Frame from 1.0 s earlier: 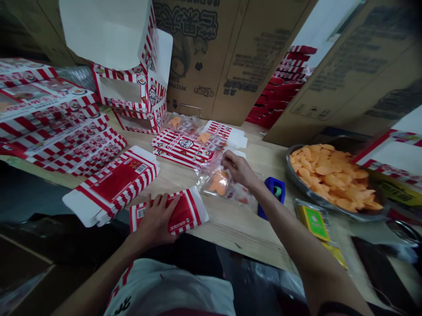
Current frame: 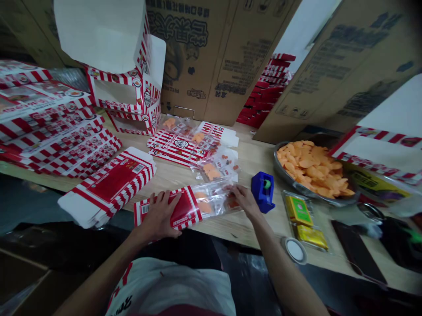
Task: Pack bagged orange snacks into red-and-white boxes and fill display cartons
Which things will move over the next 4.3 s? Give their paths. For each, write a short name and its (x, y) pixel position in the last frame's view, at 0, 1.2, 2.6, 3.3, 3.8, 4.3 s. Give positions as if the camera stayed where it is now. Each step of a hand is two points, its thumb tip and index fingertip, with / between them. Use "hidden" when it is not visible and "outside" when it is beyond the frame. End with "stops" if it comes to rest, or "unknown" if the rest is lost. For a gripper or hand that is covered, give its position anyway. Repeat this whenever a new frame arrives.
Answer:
red-and-white striped snack box: (168, 211) (180, 263) (182, 264) (181, 264) (183, 259) (180, 266)
left hand: (176, 232)/(180, 194) (171, 225)/(170, 228) (176, 225)/(181, 222) (179, 229)/(181, 225) (183, 224)/(181, 221) (184, 223)/(181, 221)

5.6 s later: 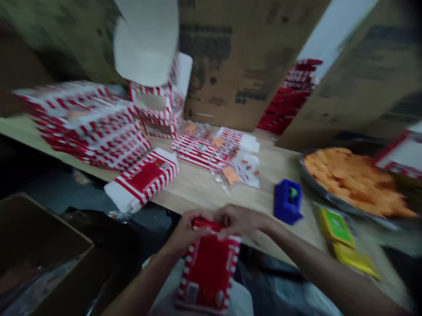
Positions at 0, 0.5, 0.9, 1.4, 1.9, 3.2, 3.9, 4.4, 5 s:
red-and-white striped snack box: (210, 266) (128, 163) (81, 104) (82, 101) stops
red-and-white striped snack box: (144, 176) (144, 176) (144, 176) (148, 174) (148, 172) (201, 238) (201, 246) (197, 252) (196, 250)

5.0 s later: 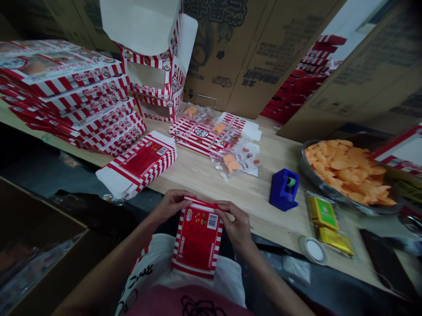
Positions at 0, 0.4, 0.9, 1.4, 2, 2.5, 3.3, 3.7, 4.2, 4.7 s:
red-and-white striped snack box: (197, 238) (200, 237) (209, 228) (194, 216) (190, 228) (204, 191) (195, 182) (190, 184) (190, 185) (194, 196)
clear bag of orange snacks: (236, 161) (236, 161) (236, 161) (236, 161) (236, 161) (239, 160) (238, 165) (237, 178) (227, 176) hidden
left hand: (194, 201)/(197, 199) (195, 201)/(193, 198) (208, 193)/(204, 186) (214, 184)/(211, 183) (222, 204)/(220, 202) (177, 184)/(169, 179) (199, 199)/(195, 168) (196, 199)/(196, 168) (198, 203)/(196, 172) (203, 201)/(187, 171)
right hand: (218, 208)/(217, 209) (272, 194)/(269, 194) (297, 196)/(290, 198) unknown

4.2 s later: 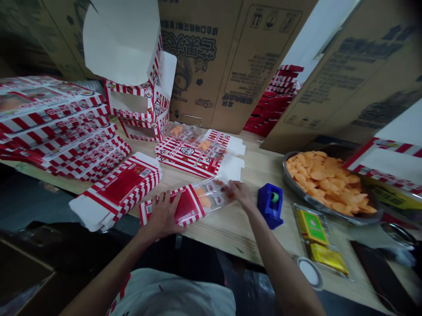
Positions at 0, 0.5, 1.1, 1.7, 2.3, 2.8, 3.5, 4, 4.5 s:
red-and-white striped snack box: (173, 208) (175, 222) (178, 280) (174, 284) (179, 286) (182, 286) (181, 286) (193, 281) (185, 282)
left hand: (182, 227)/(179, 193) (185, 227)/(168, 194) (176, 237)/(175, 235) (173, 236)/(173, 233) (178, 231)/(180, 237) (181, 232)/(186, 233) (181, 240)/(186, 239) (187, 235)/(184, 233) (186, 234)/(185, 231)
right hand: (227, 181)/(226, 189) (205, 214)/(214, 209) (200, 234)/(200, 238) (197, 235)/(198, 235) (193, 232)/(198, 235) (198, 234)/(202, 237) (199, 245)/(199, 246) (282, 212)/(279, 217) (275, 222)/(277, 227)

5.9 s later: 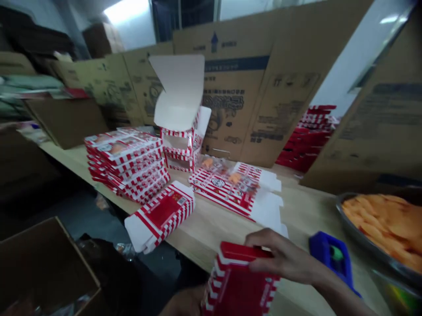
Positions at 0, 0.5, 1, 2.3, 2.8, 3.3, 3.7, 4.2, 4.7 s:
red-and-white striped snack box: (241, 283) (165, 188) (124, 136) stops
red-and-white striped snack box: (162, 213) (162, 213) (163, 214) (213, 247) (223, 284) (223, 312) outside outside outside
right hand: (248, 270)/(253, 271) (222, 185)/(221, 186) (176, 188)/(178, 187) (234, 234)/(229, 213) (242, 260)/(241, 262) (249, 267)/(247, 258) (245, 271)/(244, 255) (243, 276)/(241, 280) (238, 268)/(242, 277)

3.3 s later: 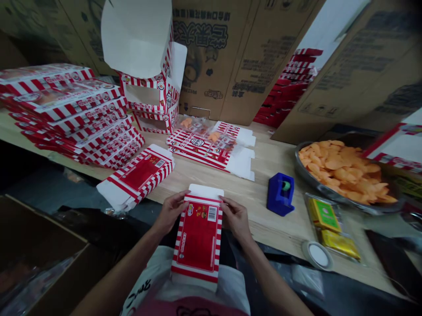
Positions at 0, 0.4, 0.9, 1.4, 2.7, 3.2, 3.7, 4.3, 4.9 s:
red-and-white striped snack box: (198, 235) (199, 238) (198, 244) (197, 245) (200, 240) (192, 226) (185, 229) (182, 237) (199, 194)
left hand: (189, 203)/(191, 191) (190, 202)/(189, 197) (191, 209)/(192, 210) (192, 205)/(192, 209) (195, 207)/(193, 199) (196, 192)/(194, 187) (204, 197)/(203, 195) (207, 209)/(209, 207) (178, 199)/(181, 181)
right hand: (220, 203)/(219, 198) (217, 206)/(217, 196) (215, 210)/(213, 213) (211, 206)/(214, 211) (255, 208)/(259, 199) (290, 198)/(283, 201) (276, 205)/(268, 209) (206, 218)/(208, 210) (196, 176)/(192, 175)

